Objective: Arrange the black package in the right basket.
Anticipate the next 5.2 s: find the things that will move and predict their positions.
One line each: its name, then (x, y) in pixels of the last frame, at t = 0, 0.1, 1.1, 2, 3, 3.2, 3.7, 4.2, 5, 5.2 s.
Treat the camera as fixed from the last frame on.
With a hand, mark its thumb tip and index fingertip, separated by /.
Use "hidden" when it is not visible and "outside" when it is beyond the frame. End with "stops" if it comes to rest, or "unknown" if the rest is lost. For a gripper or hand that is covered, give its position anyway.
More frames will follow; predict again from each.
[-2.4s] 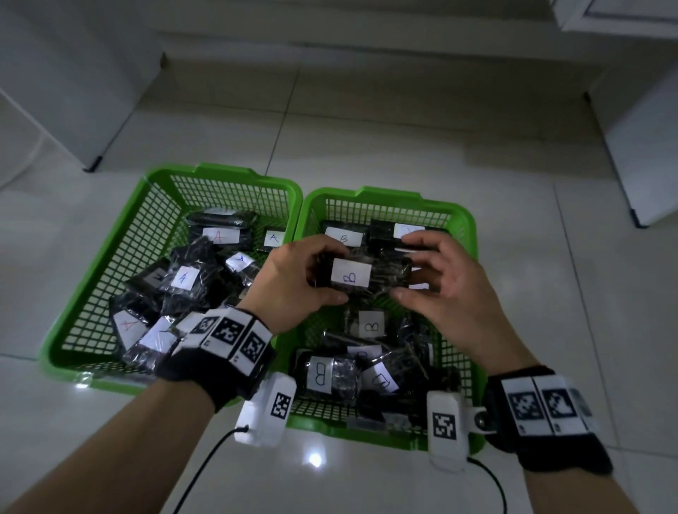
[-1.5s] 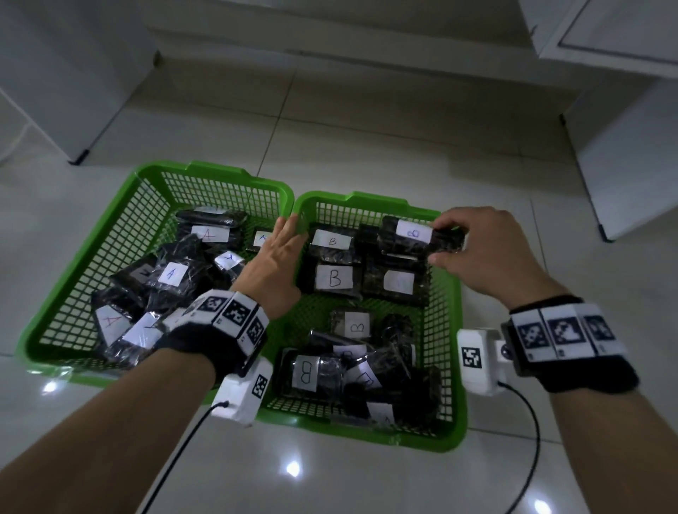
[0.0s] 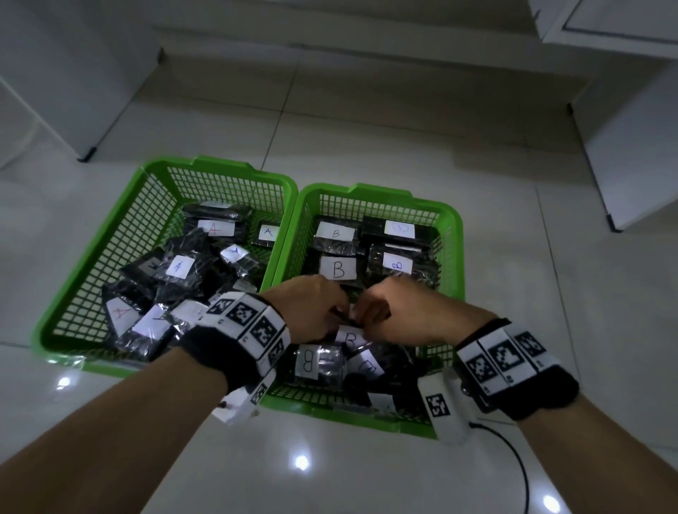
black package labelled B: (350, 334) (349, 326) (352, 243) (342, 258) stops
shiny black package labelled B: (371, 362) (371, 362) (371, 362) (371, 362) (405, 300) (393, 278) (382, 236) (416, 214) (405, 226) (405, 226)
left hand: (336, 317)/(346, 315) (338, 304)/(346, 303) (328, 255)/(342, 212) (326, 271)/(339, 246) (370, 309)/(382, 288) (355, 282)/(368, 266) (381, 290)/(363, 267) (331, 283)/(347, 242) (361, 295)/(366, 290) (363, 321)/(362, 314)
right hand: (366, 334)/(354, 323) (364, 331)/(354, 313) (359, 279)/(367, 235) (403, 272)/(400, 255) (407, 272)/(418, 299) (405, 273)/(409, 267) (374, 263)/(382, 259) (430, 240)/(424, 215) (399, 305)/(412, 294) (389, 329)/(405, 307)

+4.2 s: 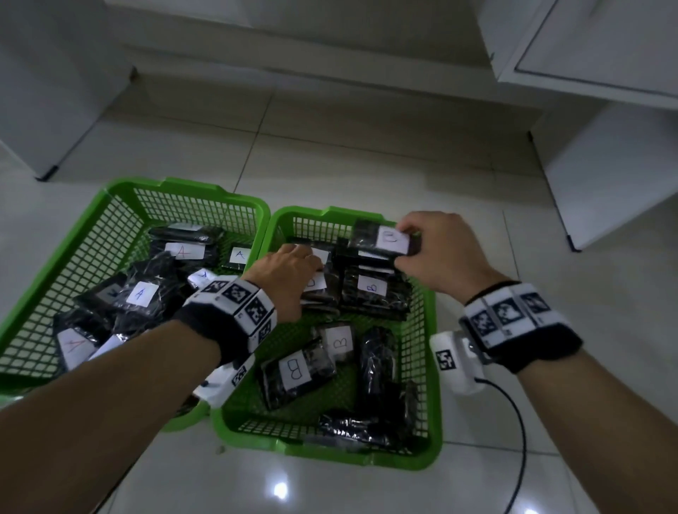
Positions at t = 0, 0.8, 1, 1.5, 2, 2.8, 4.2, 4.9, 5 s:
shiny black package labelled B: (386, 240) (375, 249) stops
rounded black package labelled B: (378, 366) (378, 366) (378, 366) (374, 297) (347, 263) (378, 309) (375, 343) stops
small black package labelled B: (336, 340) (336, 340) (336, 340) (336, 340) (336, 340) (336, 340) (324, 333) (357, 376) (365, 382)
wide black package labelled B: (298, 371) (298, 371) (298, 371) (298, 371) (298, 371) (298, 371) (298, 371) (301, 398) (302, 401)
left hand: (303, 307)/(320, 265) (333, 320)/(338, 314) (335, 346)/(334, 339) (365, 308)/(358, 293) (326, 261)/(349, 288) (331, 323)/(333, 317) (314, 336)/(317, 329) (299, 395)/(299, 359) (301, 399)/(299, 368)
right hand: (401, 263)/(395, 239) (372, 329)/(385, 317) (362, 354)/(378, 331) (370, 263)/(390, 292) (363, 273)/(374, 256) (388, 332)/(383, 287) (375, 340)/(362, 315) (361, 395)/(354, 349) (364, 389)/(359, 354)

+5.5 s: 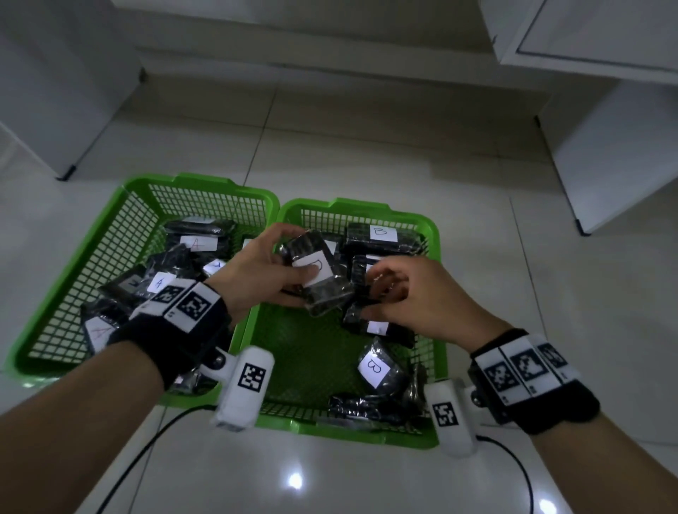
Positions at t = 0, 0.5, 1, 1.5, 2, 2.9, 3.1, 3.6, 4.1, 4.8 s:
small black package labelled B: (377, 369) (377, 369) (377, 369) (377, 369) (377, 369) (377, 369) (377, 369) (378, 307) (341, 271) (307, 241)
wide black package labelled B: (317, 272) (382, 264) (375, 261) (385, 269) stops
left hand: (317, 276)/(311, 236) (355, 274)/(365, 254) (350, 275)/(357, 245) (349, 279)/(358, 269) (353, 265)/(370, 247) (368, 294)/(379, 292) (363, 330)/(365, 337) (353, 312)/(360, 297) (319, 279)/(322, 271) (272, 266)/(277, 224)
right hand: (361, 322)/(365, 286) (387, 288)/(393, 261) (398, 278)/(394, 270) (393, 291)/(397, 269) (387, 293)/(398, 265) (407, 318)/(409, 309) (389, 369)/(396, 360) (395, 317)/(394, 296) (336, 307)/(347, 247) (326, 253)/(321, 244)

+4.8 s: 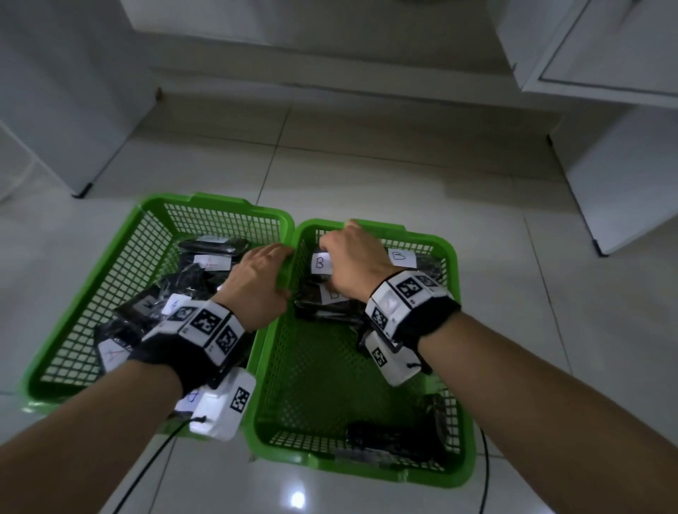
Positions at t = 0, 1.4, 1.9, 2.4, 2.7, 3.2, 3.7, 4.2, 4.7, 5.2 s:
small black package labelled B: (323, 264) (345, 262) stops
long black package labelled B: (387, 439) (403, 434) (370, 380) (322, 284) (341, 283) (357, 314) (340, 289) hidden hidden hidden
small brownish package with red B label: (433, 419) hidden hidden (394, 341) (389, 364) (410, 333) (431, 302) (386, 311) (356, 310) (340, 285)
left hand: (287, 289)/(292, 246) (382, 455)/(386, 426) (355, 355)/(355, 367) (315, 306)/(314, 266) (340, 314)/(319, 277) (330, 335)/(356, 282) (328, 309)/(332, 266) (374, 292)/(367, 301) (335, 316)/(351, 288) (326, 280)/(331, 261)
right hand: (342, 275)/(337, 266) (440, 412)/(429, 401) (416, 407)/(416, 398) (417, 333)/(396, 333) (345, 319)/(371, 328) (360, 345)/(375, 324) (432, 296)/(421, 292) (387, 321)/(381, 286) (365, 343)/(366, 276) (338, 322)/(345, 283)

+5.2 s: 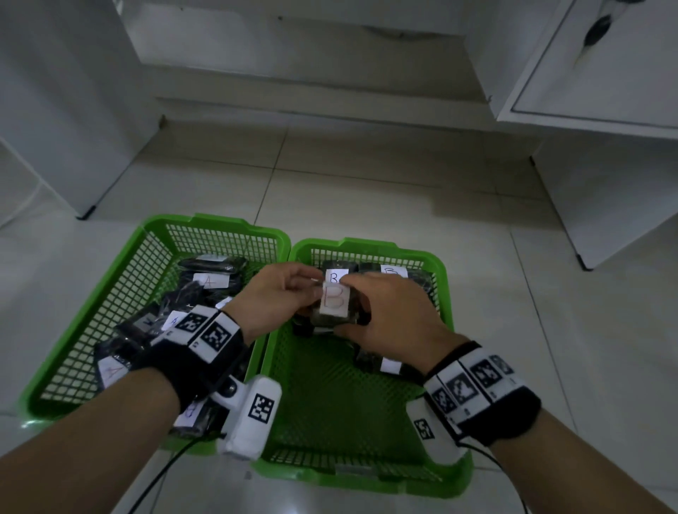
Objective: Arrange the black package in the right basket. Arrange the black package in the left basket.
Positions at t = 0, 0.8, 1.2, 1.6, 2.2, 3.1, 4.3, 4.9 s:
small brownish package with red B label: (335, 300) (317, 268) stops
flat black package labelled A: (212, 262) (212, 262) (212, 262) (212, 262) (212, 262) (212, 262) (193, 220) (181, 263)
black package labelled A: (211, 281) (211, 281) (211, 281) (211, 281) (211, 281) (211, 281) (211, 281) (221, 269)
black package with small A label: (175, 320) (175, 320) (175, 320) (175, 320) (175, 320) (121, 304) outside outside
left hand: (321, 295)/(326, 277) (306, 306)/(306, 278) (306, 297)/(302, 277) (236, 242)/(239, 238) (185, 251)/(192, 254) (130, 291)/(153, 282) (159, 207)/(151, 209) (155, 248)/(170, 244)
right hand: (333, 335)/(339, 298) (322, 284)/(327, 275) (330, 270)/(332, 254) (277, 241)/(285, 235) (189, 266)/(192, 273) (127, 319)/(191, 302) (180, 253)/(214, 225) (210, 277)/(223, 261)

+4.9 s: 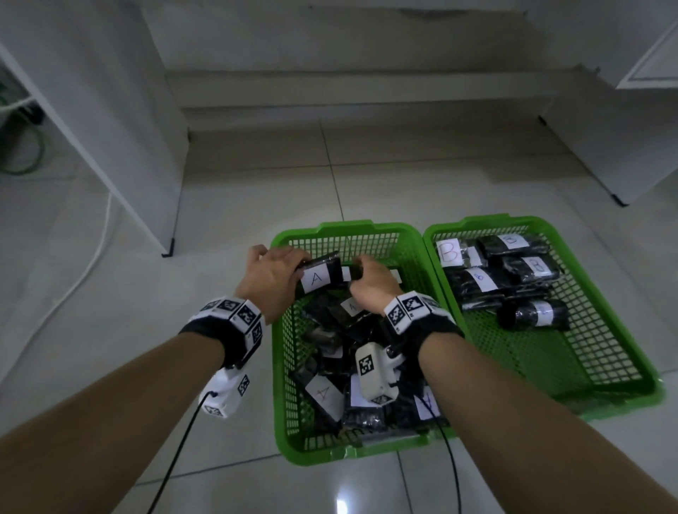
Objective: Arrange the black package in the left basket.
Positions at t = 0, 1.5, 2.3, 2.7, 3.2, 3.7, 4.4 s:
flat black package labelled A: (319, 276) (321, 265) (322, 265) (323, 267) (323, 265) (330, 261) (328, 276)
black package labelled A: (349, 273) (361, 267) (361, 266) (356, 275) (364, 266) (361, 265) (371, 270)
black package with small A label: (350, 307) (350, 307) (350, 307) (350, 307) (350, 307) (350, 307) (316, 309)
left hand: (299, 266)/(308, 259) (296, 283)/(328, 253) (299, 287)/(325, 251) (312, 291)/(326, 254) (305, 291)/(336, 260) (317, 289)/(355, 267) (320, 278)/(344, 265)
right hand: (353, 283)/(350, 265) (358, 291)/(364, 295) (393, 293)/(393, 255) (360, 293)/(368, 281) (341, 300)/(374, 275) (382, 278)/(388, 247) (323, 333)/(324, 302)

